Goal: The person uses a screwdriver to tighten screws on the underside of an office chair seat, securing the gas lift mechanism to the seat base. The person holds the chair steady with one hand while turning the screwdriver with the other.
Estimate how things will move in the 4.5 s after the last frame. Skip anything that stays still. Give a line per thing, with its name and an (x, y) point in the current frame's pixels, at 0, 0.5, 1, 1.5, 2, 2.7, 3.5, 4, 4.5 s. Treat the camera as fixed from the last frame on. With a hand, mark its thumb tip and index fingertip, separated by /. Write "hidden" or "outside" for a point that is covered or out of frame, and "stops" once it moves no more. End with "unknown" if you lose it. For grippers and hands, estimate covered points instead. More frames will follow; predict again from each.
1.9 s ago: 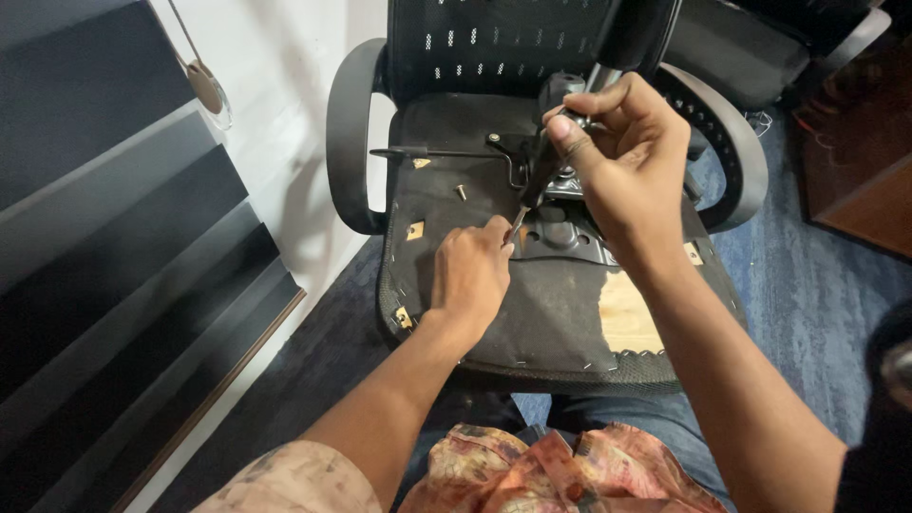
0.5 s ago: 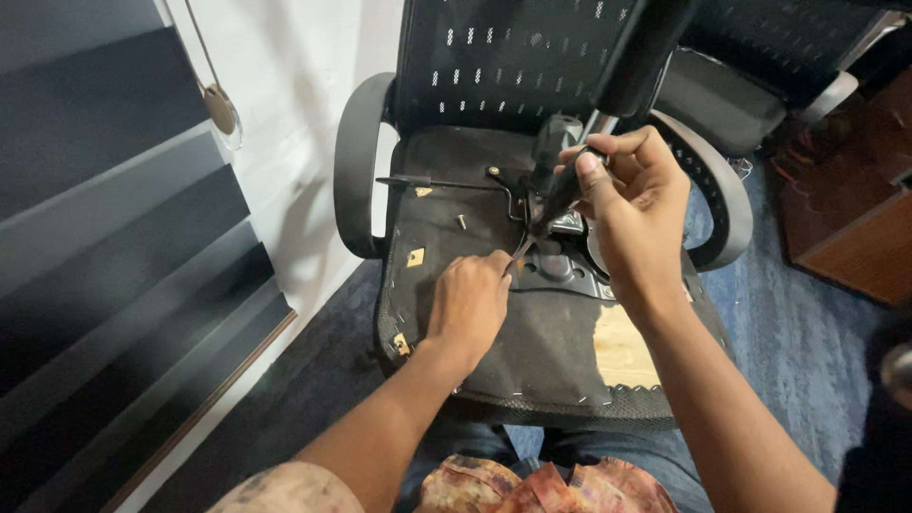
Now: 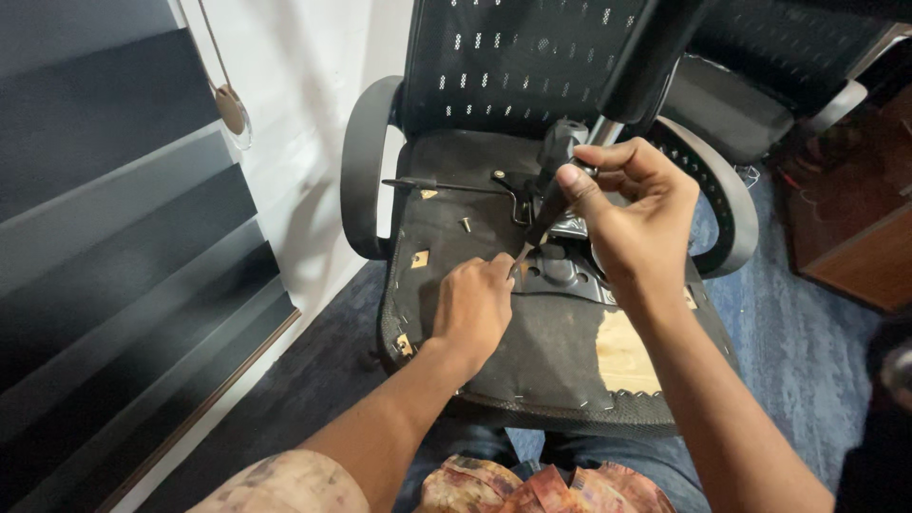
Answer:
right hand: (564, 173)/(576, 164) (552, 163)/(565, 157) (561, 154)/(583, 163) (577, 165)/(576, 143) (576, 164)/(578, 149) (583, 168)/(582, 152) (564, 166)/(587, 168) (570, 161)/(582, 146) (566, 168)/(594, 168)

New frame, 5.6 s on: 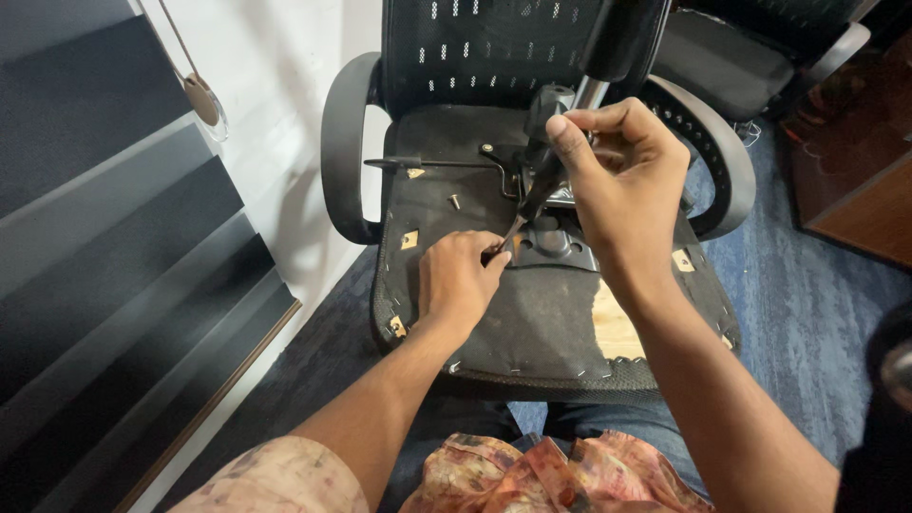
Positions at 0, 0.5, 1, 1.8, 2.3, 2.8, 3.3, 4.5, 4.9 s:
right hand: (556, 126)/(567, 131) (555, 130)/(570, 131) (545, 131)/(581, 134) (561, 124)/(579, 106) (558, 122)/(568, 118) (556, 126)/(581, 134) (566, 121)/(569, 117) (570, 124)/(571, 116) (580, 119)/(580, 104)

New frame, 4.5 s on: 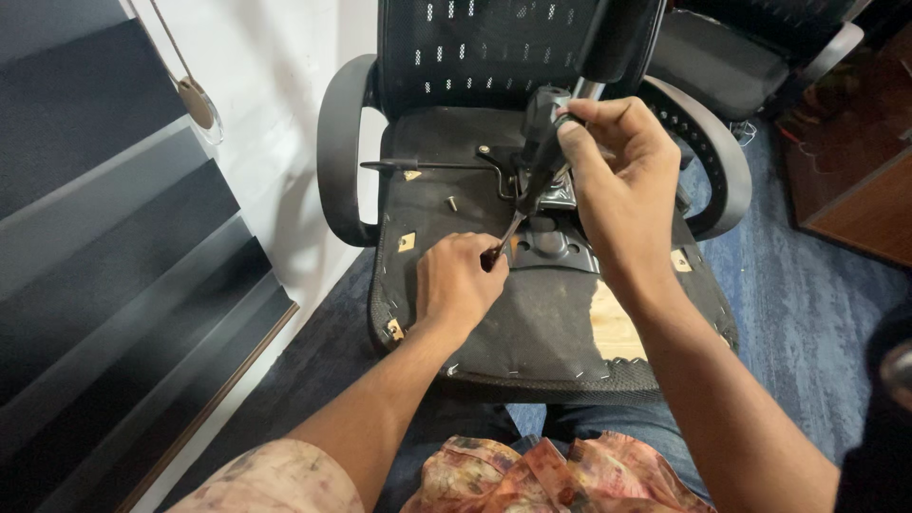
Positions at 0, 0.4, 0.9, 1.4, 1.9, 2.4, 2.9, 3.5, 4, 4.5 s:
right hand: (567, 123)/(568, 114) (577, 118)/(577, 103) (570, 121)/(576, 106) (559, 124)/(562, 118) (560, 122)/(568, 117) (555, 129)/(568, 118) (552, 131)/(568, 120) (550, 132)/(558, 114) (572, 122)/(573, 95) (545, 132)/(552, 120)

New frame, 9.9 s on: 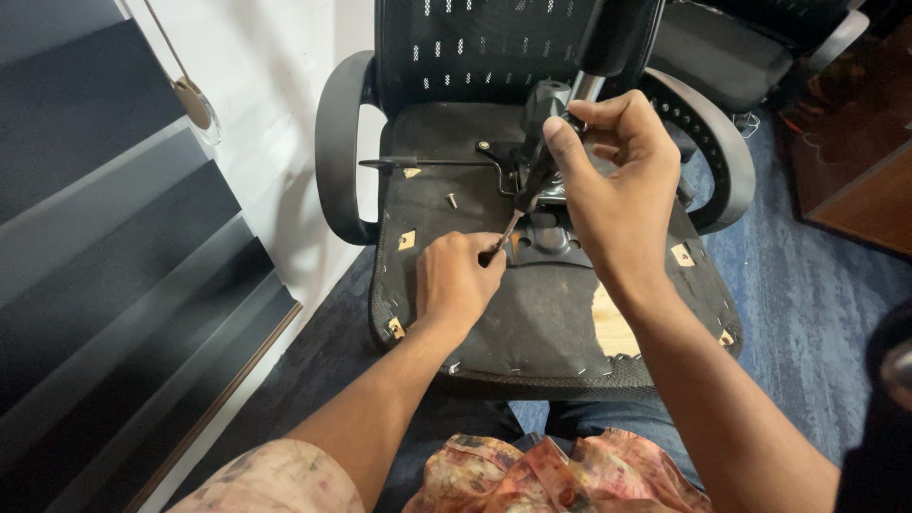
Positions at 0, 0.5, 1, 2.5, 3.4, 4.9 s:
right hand: (554, 123)/(573, 125) (558, 118)/(570, 119) (553, 131)/(564, 121) (559, 120)/(569, 126) (556, 141)/(561, 138) (554, 126)/(589, 136)

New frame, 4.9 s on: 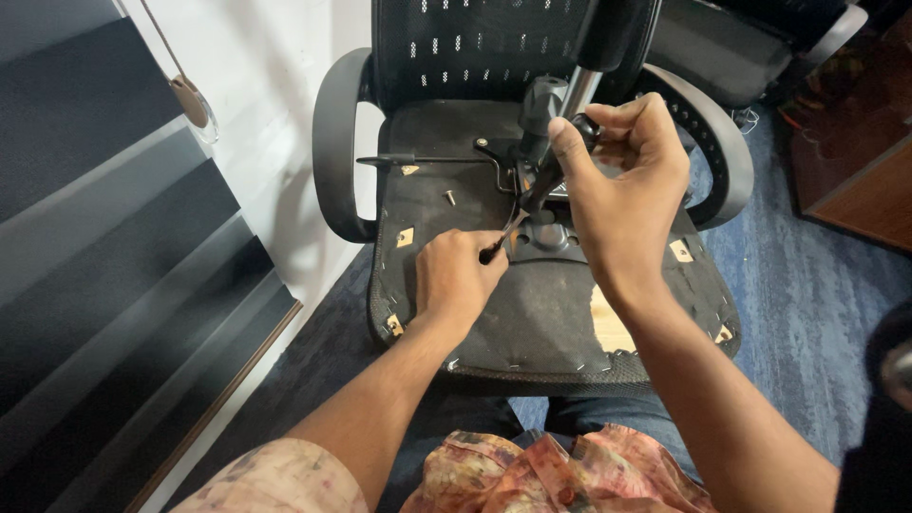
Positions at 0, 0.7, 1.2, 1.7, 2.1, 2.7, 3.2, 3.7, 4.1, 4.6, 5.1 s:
black-handled screwdriver: (543, 185) (537, 182) (533, 181) (528, 180) (533, 183) (526, 179) (527, 180) (529, 172) stops
left hand: (502, 248)/(502, 241) (501, 249)/(504, 236) (507, 243)/(502, 250) (502, 246)/(499, 240) (503, 248)/(502, 234) (505, 246)/(502, 239) (504, 249)/(503, 236) (511, 235)/(504, 227) stops
right hand: (555, 120)/(591, 131) (562, 121)/(580, 121) (545, 125)/(567, 122) (547, 130)/(565, 121) (551, 129)/(578, 123) (540, 134)/(548, 109) (535, 128)/(563, 120) (554, 121)/(550, 94) (544, 131)/(543, 86) (544, 125)/(549, 94) (538, 127)/(548, 89)

